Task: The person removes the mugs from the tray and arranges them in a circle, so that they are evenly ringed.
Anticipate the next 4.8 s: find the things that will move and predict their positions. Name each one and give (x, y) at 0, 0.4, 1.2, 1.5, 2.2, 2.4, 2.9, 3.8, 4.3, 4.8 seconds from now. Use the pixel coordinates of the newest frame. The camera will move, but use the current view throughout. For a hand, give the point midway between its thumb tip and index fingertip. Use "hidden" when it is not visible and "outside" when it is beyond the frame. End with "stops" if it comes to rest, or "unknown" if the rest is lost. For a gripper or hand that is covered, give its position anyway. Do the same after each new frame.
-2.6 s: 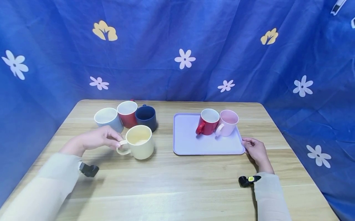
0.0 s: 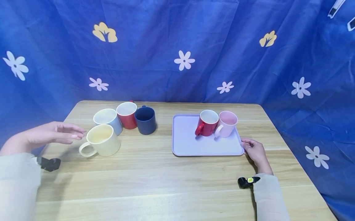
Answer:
left hand: (69, 135) (77, 119) (119, 116) (135, 121) (162, 127) (168, 129) (178, 129) (192, 129) (192, 129) (186, 131)

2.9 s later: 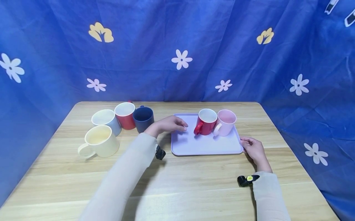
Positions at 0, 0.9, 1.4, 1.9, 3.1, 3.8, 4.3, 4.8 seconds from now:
red mug with white interior: (206, 122) (206, 122) (207, 122) (203, 126) (190, 137) (168, 146) (150, 153) (134, 153)
left hand: (177, 129) (190, 128) (191, 128) (184, 130) (165, 140) (142, 151) (124, 159) (107, 163)

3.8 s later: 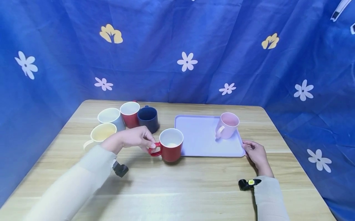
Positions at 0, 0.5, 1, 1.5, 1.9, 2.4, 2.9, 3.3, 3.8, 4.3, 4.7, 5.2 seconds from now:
red mug with white interior: (171, 145) (154, 151) (138, 150) (126, 151) (123, 151) stops
left hand: (146, 149) (128, 156) (112, 159) (100, 162) (95, 161) (94, 161) (93, 157) (88, 143) (104, 118) (134, 108) (157, 108) (177, 120)

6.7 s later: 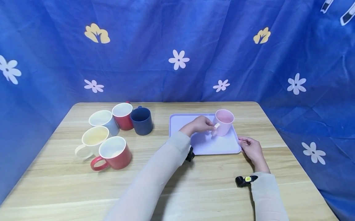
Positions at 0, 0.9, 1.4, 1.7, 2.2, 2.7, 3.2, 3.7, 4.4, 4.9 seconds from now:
pink mug: (223, 123) (223, 123) (216, 130) (212, 134) (207, 137) (196, 141) (181, 146) (164, 148) (152, 144) (144, 139)
left hand: (206, 129) (207, 130) (196, 135) (191, 137) (183, 140) (170, 146) (156, 155) (142, 162) (137, 160) (136, 154)

